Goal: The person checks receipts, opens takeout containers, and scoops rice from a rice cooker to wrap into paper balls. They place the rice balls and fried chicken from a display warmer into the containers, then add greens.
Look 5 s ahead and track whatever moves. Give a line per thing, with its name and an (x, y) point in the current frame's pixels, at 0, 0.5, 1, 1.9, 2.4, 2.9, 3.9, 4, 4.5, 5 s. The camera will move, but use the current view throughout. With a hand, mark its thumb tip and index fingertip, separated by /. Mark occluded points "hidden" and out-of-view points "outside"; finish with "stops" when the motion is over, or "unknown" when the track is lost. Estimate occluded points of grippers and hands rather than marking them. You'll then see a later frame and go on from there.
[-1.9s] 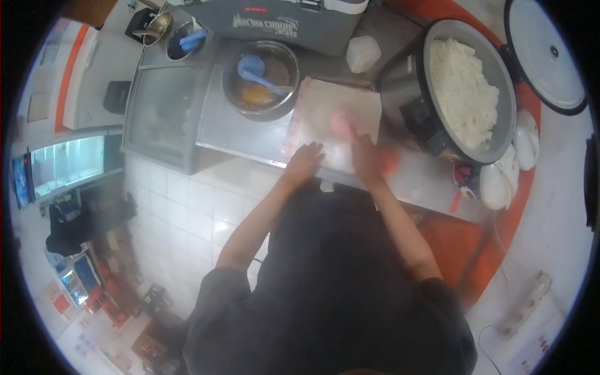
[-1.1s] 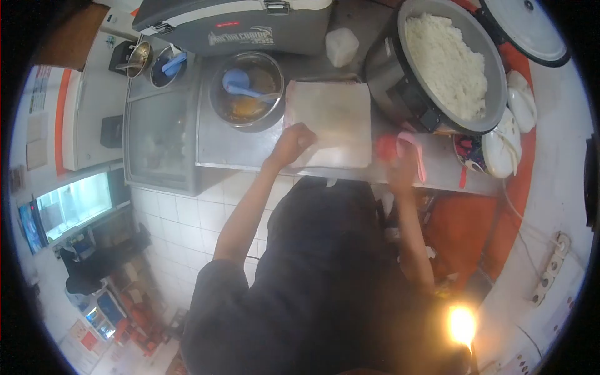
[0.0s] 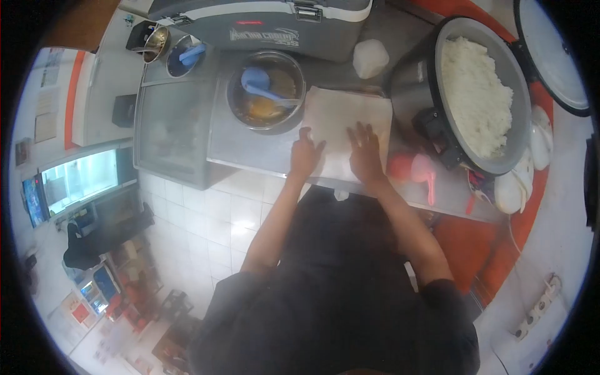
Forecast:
pink rice scoop: (424, 172) (424, 172) (424, 172) (424, 172) (424, 172) (424, 172) (424, 172) (424, 172) (426, 172) (516, 124)
paper-wrapped rice ball: (339, 141) (347, 134) (348, 143) (350, 134) (350, 138) (350, 144) (272, 146) stops
left hand: (323, 142)/(307, 130) (332, 111)/(335, 98) (350, 133)/(357, 126) (334, 127)/(336, 120) (339, 137)/(339, 129) (338, 140)/(340, 135) (282, 148)/(267, 137) (283, 149)/(267, 135) (356, 168)/(363, 151) (389, 177)/(389, 136)
right hand: (357, 150)/(351, 128) (362, 150)/(352, 128) (363, 152)/(352, 134) (369, 125)/(371, 123) (370, 132)/(371, 129) (362, 155)/(352, 129) (350, 150)/(343, 137) (356, 156)/(349, 148) (431, 187)/(438, 179) (526, 150)/(531, 129)

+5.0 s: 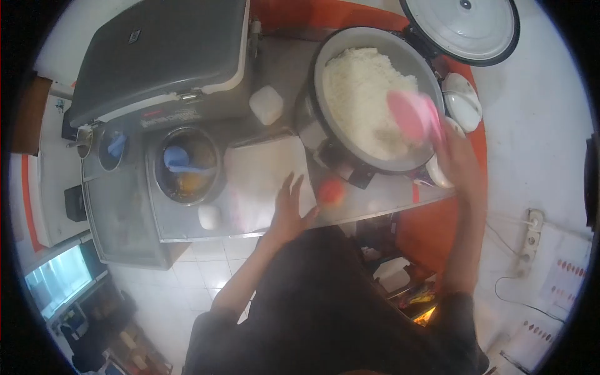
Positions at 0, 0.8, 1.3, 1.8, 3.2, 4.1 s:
pink rice scoop: (417, 116) (351, 131) (374, 109) (324, 156) (342, 125) (372, 110)
left hand: (314, 212)/(300, 176) (372, 189)/(321, 141) (371, 189)/(318, 140) (273, 214)/(261, 204) (254, 228)/(255, 224) (245, 180)/(244, 174)
right hand: (435, 136)/(435, 114) (379, 137)/(378, 130) (398, 123)/(394, 129) (330, 205)/(323, 227) (332, 202)/(340, 175) (298, 171)/(298, 167)

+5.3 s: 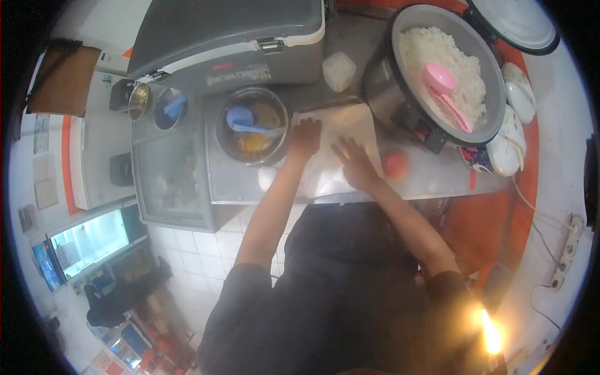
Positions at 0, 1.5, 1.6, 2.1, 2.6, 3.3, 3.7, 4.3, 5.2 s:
paper-wrapped rice ball: (267, 178) (267, 178) (267, 178) (267, 178) (267, 178) hidden hidden hidden (360, 362)
paper-wrapped rice ball: (330, 153) (339, 156) (339, 154) (339, 163) (307, 178) (320, 193) (363, 250) outside (375, 367)
left hand: (314, 140)/(317, 125) (323, 158)/(322, 154) (322, 158)/(321, 153) (325, 165)/(321, 155) (303, 169)/(301, 151) (286, 185)/(276, 173) (319, 192)/(309, 162) (385, 326)/(401, 307) outside/(367, 374)
right hand: (348, 167)/(334, 147) (354, 151)/(354, 147) (355, 148)/(355, 144) (345, 165)/(334, 144) (312, 185)/(300, 153) (311, 205)/(313, 184) (368, 266)/(374, 243) outside outside/(361, 374)

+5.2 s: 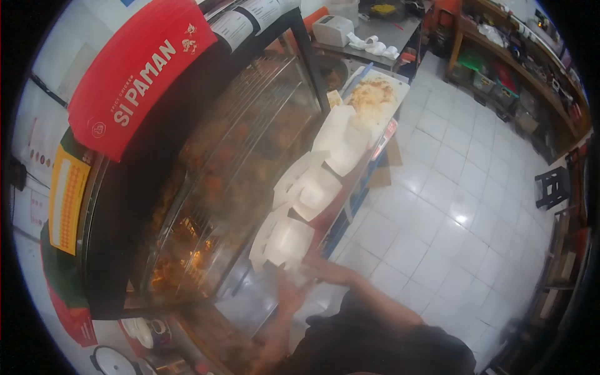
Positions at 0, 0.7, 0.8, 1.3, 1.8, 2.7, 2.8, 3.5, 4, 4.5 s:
pink rice scoop: hidden hidden hidden hidden hidden outside outside outside outside (165, 374)
paper-wrapped rice ball: (296, 277) (345, 156) (345, 160) hidden hidden hidden hidden hidden hidden hidden
left hand: (310, 284)/(286, 265) (305, 276)/(290, 263) (302, 265)/(284, 256) (269, 297)/(260, 289) (277, 343)/(276, 340) outside outside outside stops
right hand: (304, 268)/(301, 260) (337, 159)/(343, 141) (337, 166)/(344, 149) (248, 342)/(241, 331) outside outside outside outside outside outside

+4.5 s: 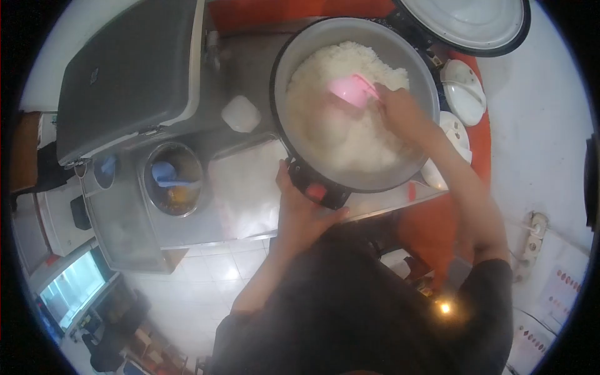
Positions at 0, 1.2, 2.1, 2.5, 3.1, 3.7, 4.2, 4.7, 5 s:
pink rice scoop: (352, 91) (354, 162) (309, 171) (345, 128) stops
paper-wrapped rice ball: (247, 190) (247, 190) (260, 192) (256, 198) (259, 207) (250, 199) (250, 199) (253, 204) (255, 212)
left hand: (346, 211)/(279, 161) (284, 228)/(267, 201) (242, 236)/(245, 231) (244, 229)/(239, 222) (232, 205)/(233, 201) (234, 207)/(223, 204) (231, 183)/(223, 171) (250, 204)/(252, 197) (249, 212)/(251, 203)
right hand: (380, 106)/(377, 93) (368, 197)/(359, 203) (310, 241)/(311, 222) (292, 229)/(289, 216) (280, 195)/(280, 190) (265, 208)/(255, 191) (267, 214)/(248, 202) (267, 213)/(253, 200) (265, 211)/(259, 198)

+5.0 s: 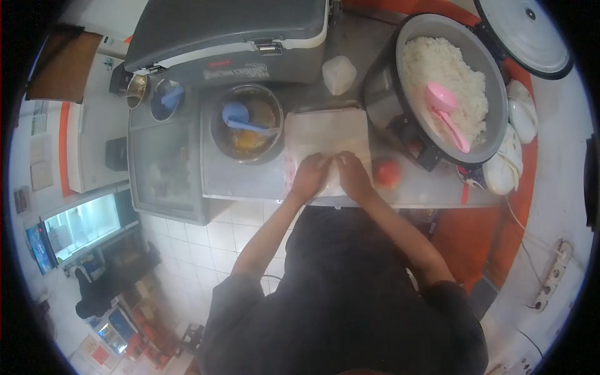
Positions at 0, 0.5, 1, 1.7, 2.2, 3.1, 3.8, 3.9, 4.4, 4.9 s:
pink rice scoop: (443, 103) (443, 103) (443, 103) (443, 103) (443, 103) (450, 87) (438, 90) (446, 75) (436, 110) (434, 113)
paper-wrapped rice ball: (331, 171) (328, 152) (329, 155) (333, 162) (296, 203) (253, 184) stops
left hand: (323, 170)/(328, 160) (312, 147)/(310, 138) (312, 156)/(312, 150) (317, 162)/(321, 156) (299, 190)/(309, 178) (342, 169)/(334, 153) (419, 166)/(381, 122) (417, 162)/(379, 124) (415, 162)/(385, 126) (416, 163)/(384, 122)
right hand: (341, 171)/(337, 158) (349, 142)/(350, 136) (347, 153)/(348, 150) (337, 172)/(324, 150) (305, 204)/(288, 180) (469, 108)/(471, 92) (453, 97)/(459, 99) (461, 87)/(468, 96) (448, 113)/(457, 128) (455, 125)/(462, 141)

